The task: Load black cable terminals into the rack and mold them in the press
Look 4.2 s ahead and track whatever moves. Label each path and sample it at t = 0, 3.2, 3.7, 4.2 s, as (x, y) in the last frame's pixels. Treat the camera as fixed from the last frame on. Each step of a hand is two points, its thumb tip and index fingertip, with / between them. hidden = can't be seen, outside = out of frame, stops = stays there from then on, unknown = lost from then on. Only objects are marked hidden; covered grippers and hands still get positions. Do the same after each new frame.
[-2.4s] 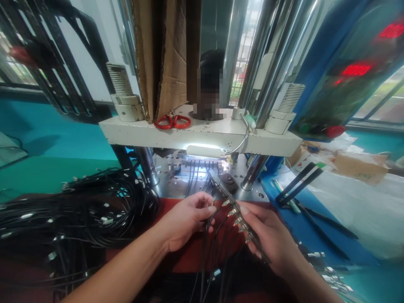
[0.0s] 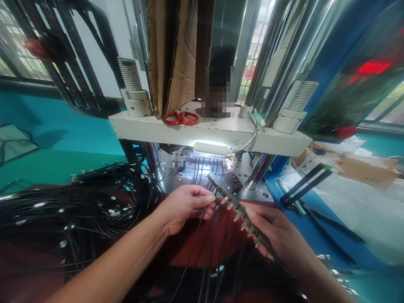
metal terminal rack: (239, 214) (278, 260) stops
bunch of black molded cables: (203, 173) (207, 203) (143, 192) (90, 183)
metal terminal rack: (207, 162) hidden (199, 185) (194, 188)
left hand: (216, 198)/(213, 201) (210, 219)/(212, 225) unknown

